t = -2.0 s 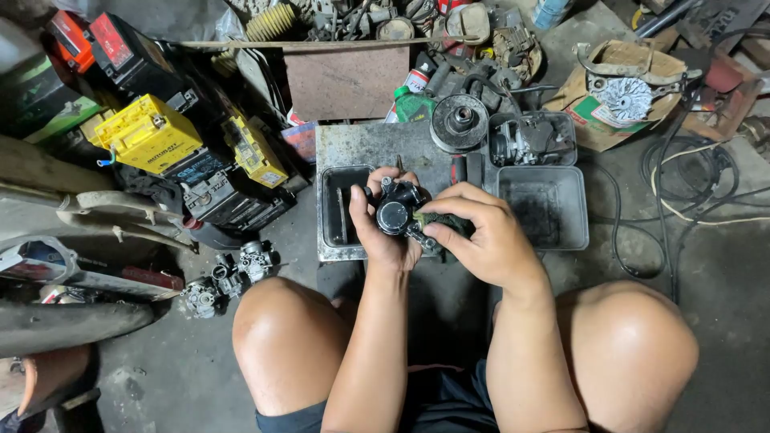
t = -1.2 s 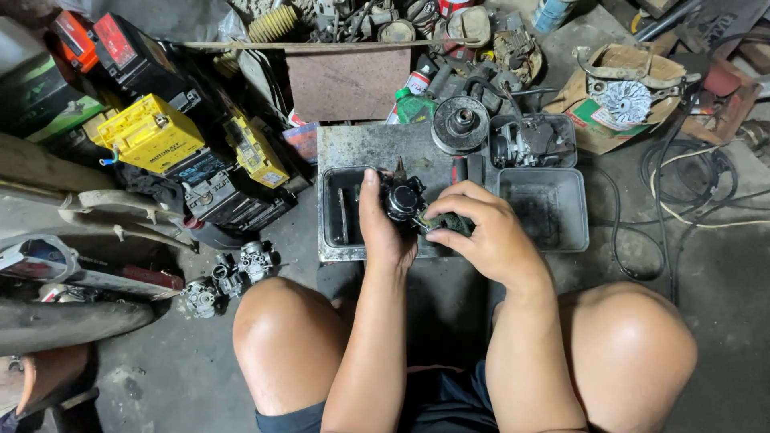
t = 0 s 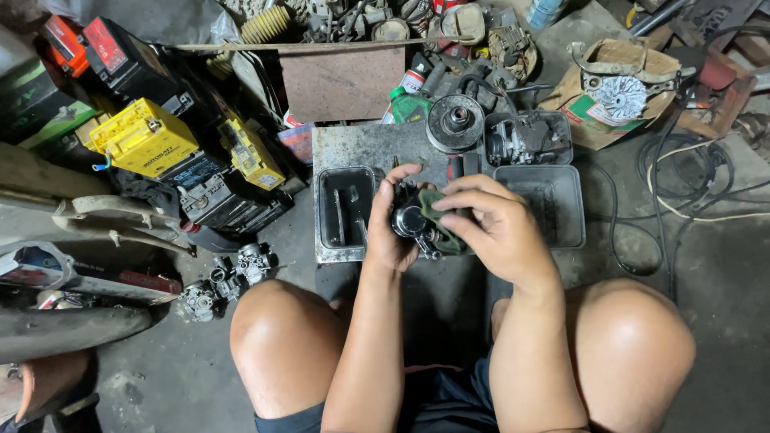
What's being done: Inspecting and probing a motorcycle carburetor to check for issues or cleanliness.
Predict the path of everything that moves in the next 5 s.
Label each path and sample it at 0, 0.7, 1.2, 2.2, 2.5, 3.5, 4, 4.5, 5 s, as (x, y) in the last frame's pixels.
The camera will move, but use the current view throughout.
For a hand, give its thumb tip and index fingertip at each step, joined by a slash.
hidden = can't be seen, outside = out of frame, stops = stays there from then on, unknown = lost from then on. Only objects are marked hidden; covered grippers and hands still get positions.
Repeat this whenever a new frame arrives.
black motorcycle carburetor: (413, 219) (430, 237) (420, 235) (378, 228) (379, 229) (401, 245) (400, 215) (398, 206) (397, 215)
dark green cleaning cloth: (444, 221) (456, 214) (458, 224) (427, 191) (425, 194) (429, 190) (429, 190) (445, 174) (460, 195)
left hand: (386, 182)/(414, 169) (388, 199)/(435, 176) (368, 186)/(437, 175) (323, 196)/(388, 162) (327, 197)/(393, 164) (363, 208)/(430, 178) (341, 176)/(397, 181) (348, 178)/(419, 170) (356, 186)/(420, 170)
right hand: (437, 217)/(435, 205) (450, 198)/(444, 190) (448, 205)/(442, 200) (442, 190)/(441, 183) (424, 207)/(428, 190) (426, 227)/(449, 176) (446, 209)/(457, 197) (448, 190)/(454, 183) (466, 173)/(485, 180)

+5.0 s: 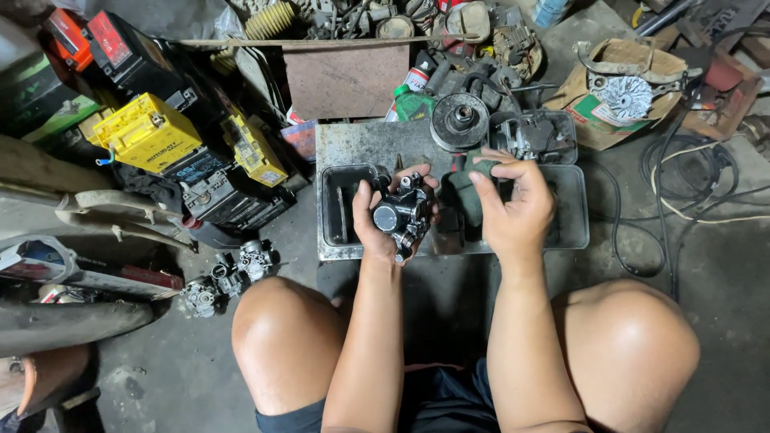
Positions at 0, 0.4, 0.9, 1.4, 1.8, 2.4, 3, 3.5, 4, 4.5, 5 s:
black motorcycle carburetor: (402, 213) (415, 217) (421, 222) (424, 221) (421, 220) (433, 224) (423, 225) (432, 227) (434, 230) (443, 235) (437, 231)
dark green cleaning cloth: (467, 192) (457, 214) (463, 227) (470, 226) (468, 226) (479, 231) (473, 235) (477, 245) (481, 230) (487, 225) (479, 231)
left hand: (361, 183)/(425, 167) (385, 193)/(436, 171) (404, 196)/(437, 176) (413, 194)/(441, 178) (409, 191)/(436, 177) (426, 195)/(447, 181) (402, 198)/(451, 181) (418, 207)/(450, 184) (418, 186)/(460, 194) (437, 189)/(459, 200) (424, 183)/(459, 192)
right hand: (471, 171)/(491, 178) (448, 190)/(449, 184) (450, 214)/(444, 203) (454, 227)/(447, 205) (452, 225)/(440, 208) (461, 227)/(455, 213) (455, 226)/(446, 215) (467, 230)/(457, 217) (458, 222)/(452, 215) (469, 215)/(466, 206) (459, 221)/(451, 211)

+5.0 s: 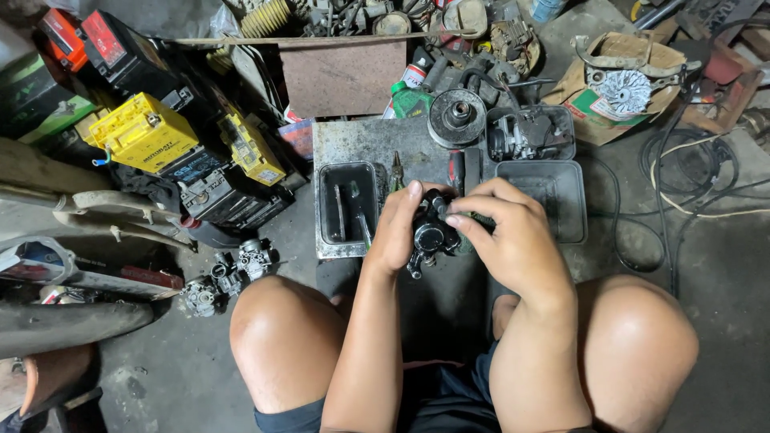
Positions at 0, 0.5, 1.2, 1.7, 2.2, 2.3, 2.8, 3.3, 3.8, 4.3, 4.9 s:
black motorcycle carburetor: (433, 229) (434, 221) (397, 223) (389, 221) (394, 220) (398, 218) (408, 218) (408, 211) stops
dark green cleaning cloth: (474, 229) (487, 218) (451, 223) (438, 240) (448, 225) (447, 226) (453, 227) (454, 225) (443, 228) (444, 232) (448, 240)
left hand: (420, 181)/(455, 189) (409, 180)/(455, 187) (345, 183)/(420, 184) (334, 189)/(401, 177) (339, 188)/(411, 180) (342, 184)/(414, 180) (366, 175)/(426, 177) (365, 172)/(424, 168) (366, 180)/(405, 165) (369, 192)/(398, 163) (387, 218)/(397, 175)
right hand: (455, 219)/(447, 209) (477, 197)/(473, 186) (437, 213)/(440, 202) (418, 228)/(418, 216) (431, 216)/(436, 204) (425, 222)/(431, 202) (439, 222)/(433, 206) (447, 207)/(437, 196) (432, 216)/(441, 202) (432, 214)/(448, 201) (434, 224)/(453, 202)

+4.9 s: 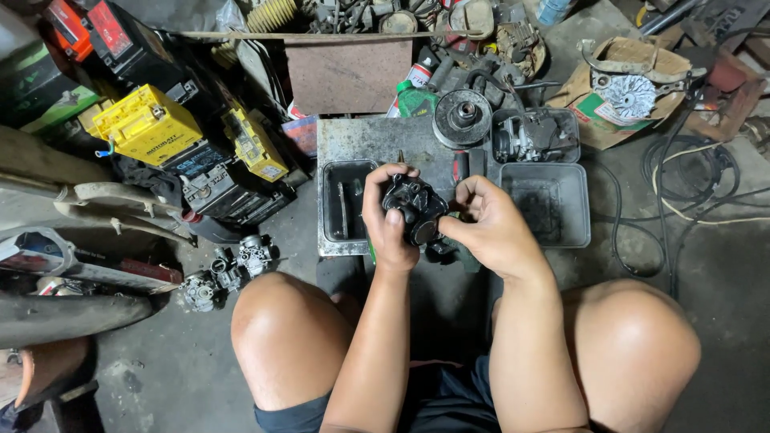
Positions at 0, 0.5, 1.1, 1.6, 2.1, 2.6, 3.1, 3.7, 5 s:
black motorcycle carburetor: (415, 208) (416, 214) (393, 210) (396, 212) (411, 212) (415, 201) (411, 199) (422, 203) (404, 197)
dark green cleaning cloth: (452, 239) (454, 237) (458, 207) (450, 239) (449, 224) (453, 216) (455, 222) (459, 237) (449, 225)
left hand: (395, 215)/(404, 172) (401, 222)/(398, 178) (345, 185)/(401, 167) (346, 182)/(411, 168) (351, 175)/(430, 148) (373, 177)/(425, 156) (381, 176)/(410, 155) (427, 195)/(414, 163) (377, 178)/(388, 165)
right hand: (439, 223)/(458, 201) (434, 220)/(457, 202) (466, 187)/(469, 178) (409, 246)/(428, 184) (412, 257)/(422, 177) (407, 246)/(439, 169) (439, 207)/(435, 198) (442, 211)/(450, 198) (431, 217)/(424, 204)

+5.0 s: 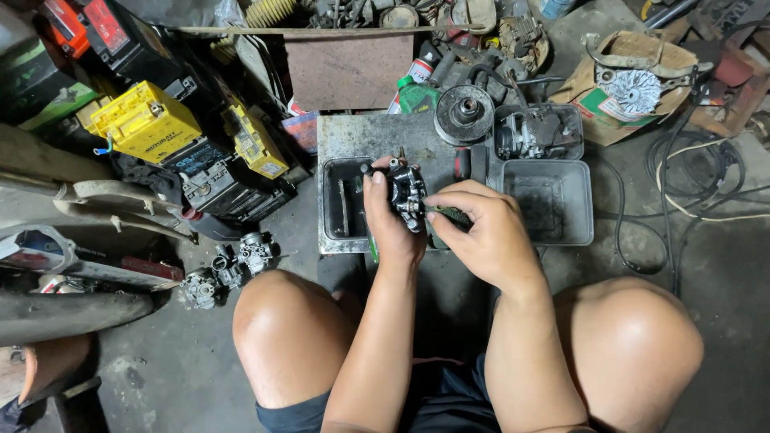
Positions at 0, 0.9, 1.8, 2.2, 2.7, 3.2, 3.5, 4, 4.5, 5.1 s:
black motorcycle carburetor: (404, 195) (405, 196) (406, 197) (405, 197) (425, 194) (430, 195) (427, 191) (423, 194) (418, 201) (414, 201)
dark green cleaning cloth: (450, 224) (441, 240) (447, 222) (441, 234) (462, 237) (463, 227) (461, 240) (463, 241) (470, 214) (450, 213)
left hand: (377, 175)/(389, 162) (378, 181)/(378, 163) (378, 185)/(390, 164) (381, 183)/(384, 167) (401, 173)/(406, 159) (409, 166)/(411, 161) (426, 171)/(417, 175) (395, 163)/(400, 172) (390, 169)/(418, 165) (384, 180)/(404, 165)
right hand: (432, 215)/(425, 203) (427, 209)/(438, 202) (439, 220)/(440, 196) (438, 228)/(422, 219) (457, 220)/(441, 214) (444, 217)/(435, 212) (450, 234)/(444, 230) (466, 215)/(458, 208) (474, 196)/(466, 191) (434, 213)/(430, 205)

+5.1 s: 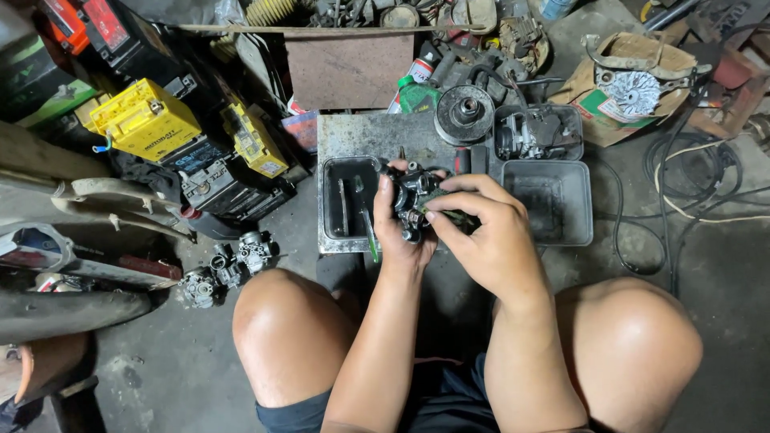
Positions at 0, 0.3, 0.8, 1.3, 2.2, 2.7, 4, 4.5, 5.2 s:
black motorcycle carburetor: (414, 201) (412, 201) (413, 208) (418, 209) (404, 215) (410, 216) (358, 197) (354, 197) (378, 195)
dark green cleaning cloth: (450, 213) (450, 216) (460, 205) (461, 210) (453, 212) (459, 218) (442, 192) (431, 187) (424, 206)
left hand: (384, 179)/(404, 165) (378, 186)/(396, 171) (376, 185)/(407, 168) (397, 187)/(420, 166) (376, 184)/(412, 172) (386, 180)/(419, 176) (315, 183)/(358, 160) (309, 184)/(345, 165) (332, 173)/(370, 166)
right hand: (434, 213)/(430, 205) (435, 211)/(429, 203) (445, 195)/(445, 185) (443, 197)/(440, 192) (437, 202)/(426, 191) (442, 224)/(434, 198) (459, 176)/(456, 155) (442, 175)/(443, 159) (436, 171)/(436, 189)

